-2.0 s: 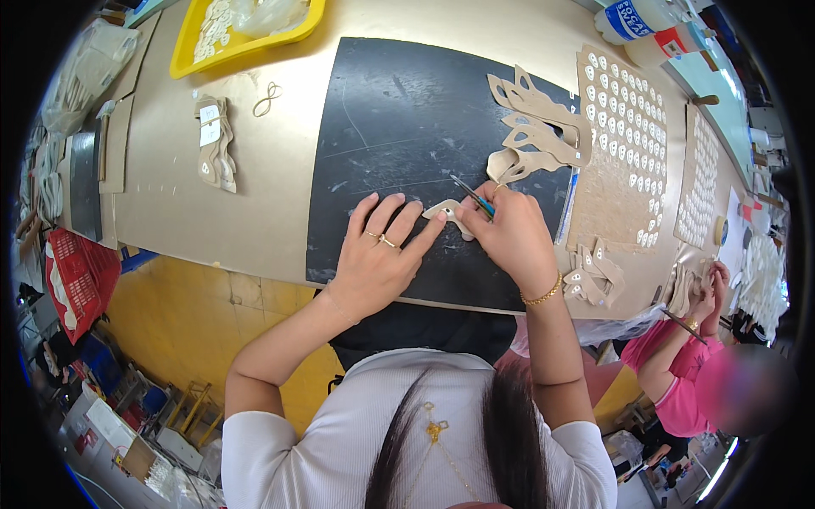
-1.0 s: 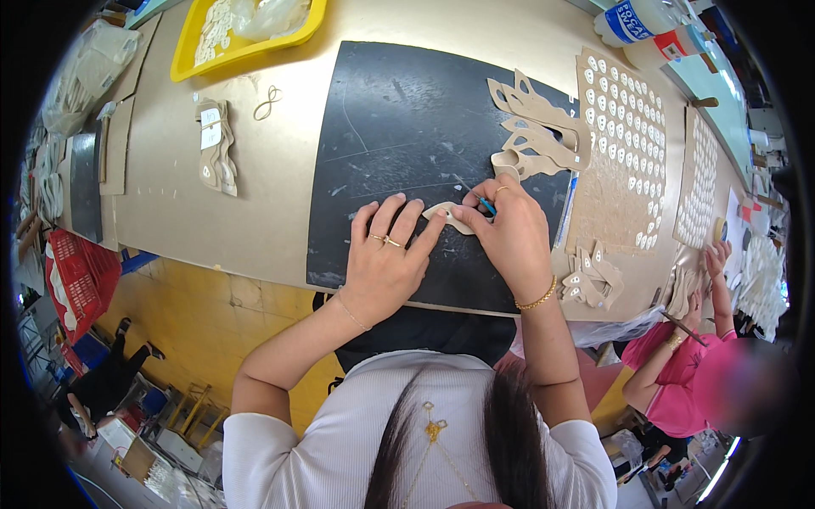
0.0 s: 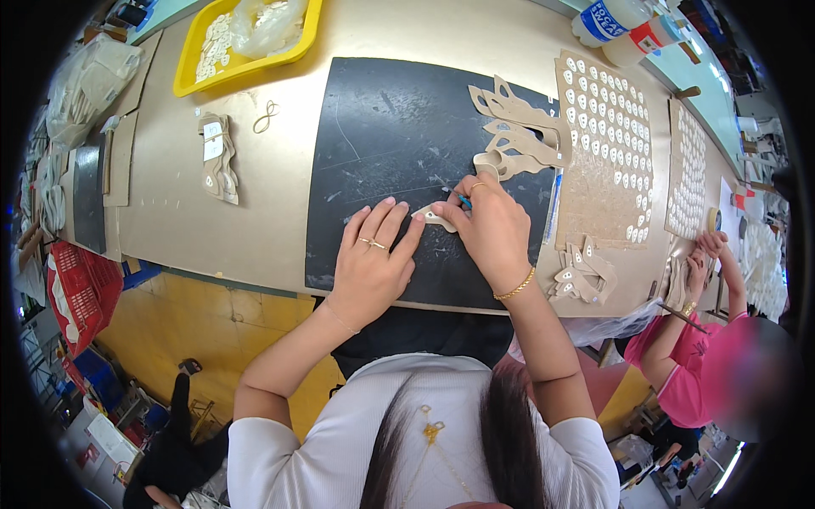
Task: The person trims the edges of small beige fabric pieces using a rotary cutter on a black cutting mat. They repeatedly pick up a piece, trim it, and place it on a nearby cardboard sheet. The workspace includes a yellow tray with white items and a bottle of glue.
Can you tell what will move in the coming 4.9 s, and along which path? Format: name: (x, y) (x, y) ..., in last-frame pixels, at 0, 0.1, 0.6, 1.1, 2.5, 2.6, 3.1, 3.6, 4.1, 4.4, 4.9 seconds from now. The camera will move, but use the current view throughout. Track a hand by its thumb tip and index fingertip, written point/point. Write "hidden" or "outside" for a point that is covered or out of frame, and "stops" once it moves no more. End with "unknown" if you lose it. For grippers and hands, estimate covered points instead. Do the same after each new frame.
blue-handled thread snips: (462, 200) (460, 197) (505, 211) (493, 221) (644, 251) (635, 220) (615, 174) (612, 176) (535, 227) (478, 230) (539, 204)
wavy beige fabric strip: (453, 224) (451, 222) (463, 221) (478, 249) hidden hidden hidden (637, 286) stops
small white eyelet patch: (618, 178) (618, 178) (618, 178) (618, 178) (618, 178) (618, 178) (618, 178) (611, 172) (516, 208) (464, 208) (460, 207)
left hand: (403, 250)/(418, 218) (402, 247)/(418, 216) (401, 247)/(428, 215) (394, 241)/(419, 219) (454, 262)/(485, 246) (491, 267)/(525, 254) (527, 269)/(550, 255) (523, 268)/(550, 254) (509, 300)/(532, 287) (430, 242)/(446, 218) (437, 236)/(455, 209)
right hand: (437, 206)/(458, 202) (437, 202)/(456, 198) (478, 208)/(499, 195) (475, 221)/(479, 216) (640, 245)/(646, 245) (629, 220)/(639, 216) (625, 175)/(620, 177) (607, 187)/(615, 182) (525, 231)/(540, 213) (463, 235)/(483, 224) (518, 203)/(531, 185)

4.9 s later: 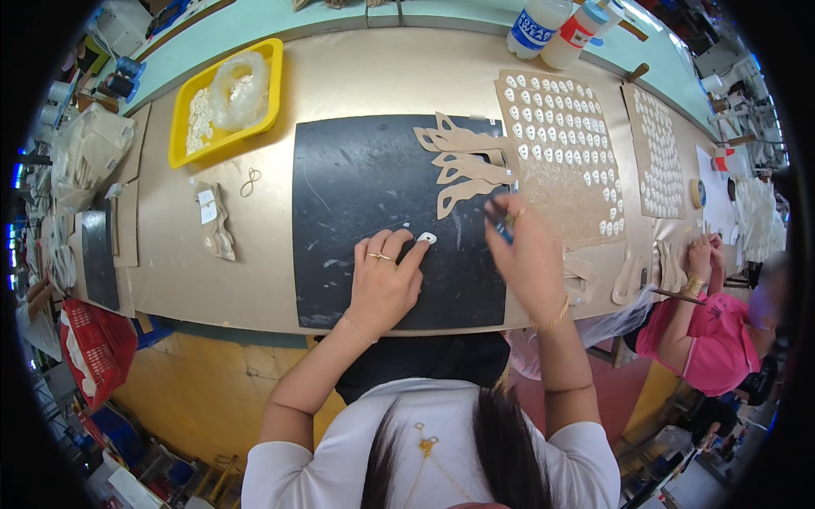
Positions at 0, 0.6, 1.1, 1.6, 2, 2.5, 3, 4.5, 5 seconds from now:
blue-handled thread snips: (498, 221) (489, 164) (457, 231) (456, 228) (457, 229) (457, 229) (451, 229) (459, 211) (450, 283)
wavy beige fabric strip: (471, 167) (470, 165) (450, 249) (449, 248) (449, 249) (449, 248) (450, 248) (451, 242) (454, 240)
left hand: (414, 268)/(424, 241) (403, 268)/(412, 248) (401, 283)/(409, 259) (408, 284)/(422, 255) (410, 281)/(424, 252) (413, 278)/(423, 249) (413, 279)/(427, 246) (404, 281)/(418, 248) (413, 238)/(405, 222)
right hand: (478, 225)/(487, 206) (467, 172)/(477, 157) (431, 242)/(447, 232) (433, 237)/(459, 232) (434, 240)/(452, 225) (438, 239)/(454, 226) (440, 240)/(453, 222) (436, 222)/(452, 208) (460, 284)/(432, 248)

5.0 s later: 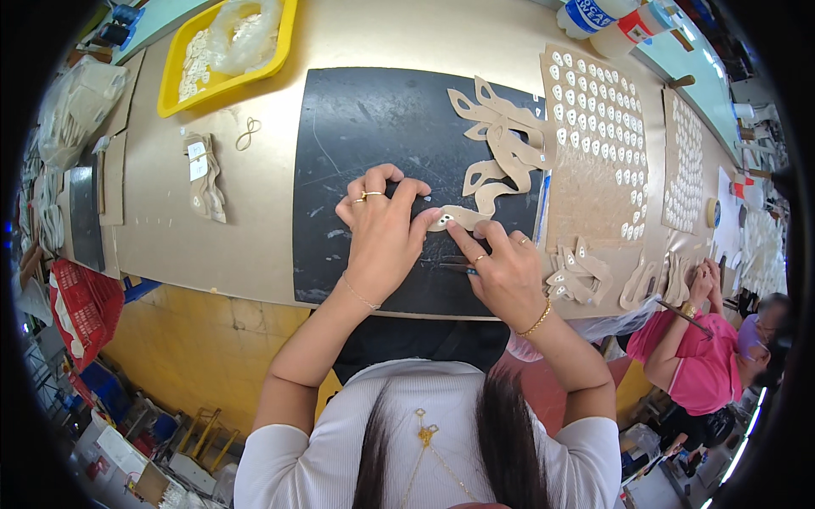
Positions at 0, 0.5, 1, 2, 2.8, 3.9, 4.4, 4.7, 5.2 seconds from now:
blue-handled thread snips: (463, 266) (461, 271) (458, 273) (462, 273) (536, 199) (543, 229) (630, 270) (687, 283) (629, 325)
wavy beige fabric strip: (475, 220) (480, 215) (481, 215) (481, 215) (494, 226) (505, 253) (633, 310) (678, 333) (678, 333)
left hand: (429, 211)/(421, 192) (425, 218)/(420, 195) (425, 218)/(420, 195) (430, 217)/(432, 201) (427, 221)/(437, 201) (435, 258)/(452, 236) (439, 262)/(463, 231) (436, 255)/(458, 230) (432, 247)/(454, 227)
right hand: (473, 266)/(449, 226) (472, 268)/(448, 226) (471, 268)/(447, 227) (474, 266)/(449, 226) (510, 190)/(528, 178) (518, 229)/(537, 187) (612, 263)/(638, 228) (676, 267)/(692, 261) (622, 313)/(635, 319)

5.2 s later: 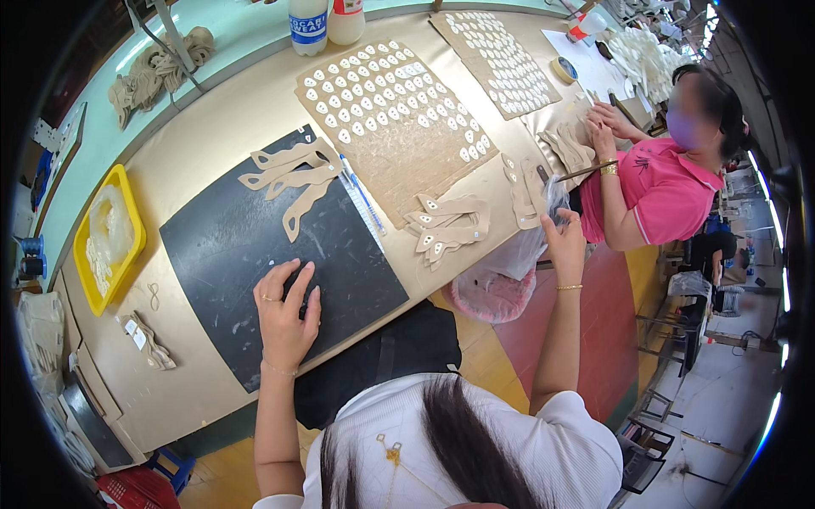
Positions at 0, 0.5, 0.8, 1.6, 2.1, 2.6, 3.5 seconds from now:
blue-handled thread snips: (558, 221) (480, 152) (471, 154) stops
left hand: (312, 293)/(311, 267) (399, 273)/(403, 248) (410, 262)/(410, 238) (409, 262)/(409, 234) (407, 262)/(410, 239) stops
right hand: (542, 218)/(561, 212) (490, 153)/(485, 152) (481, 150)/(480, 155) (486, 158)/(481, 149) (481, 163)/(478, 154) (472, 157)/(475, 151) (478, 155)/(478, 146)

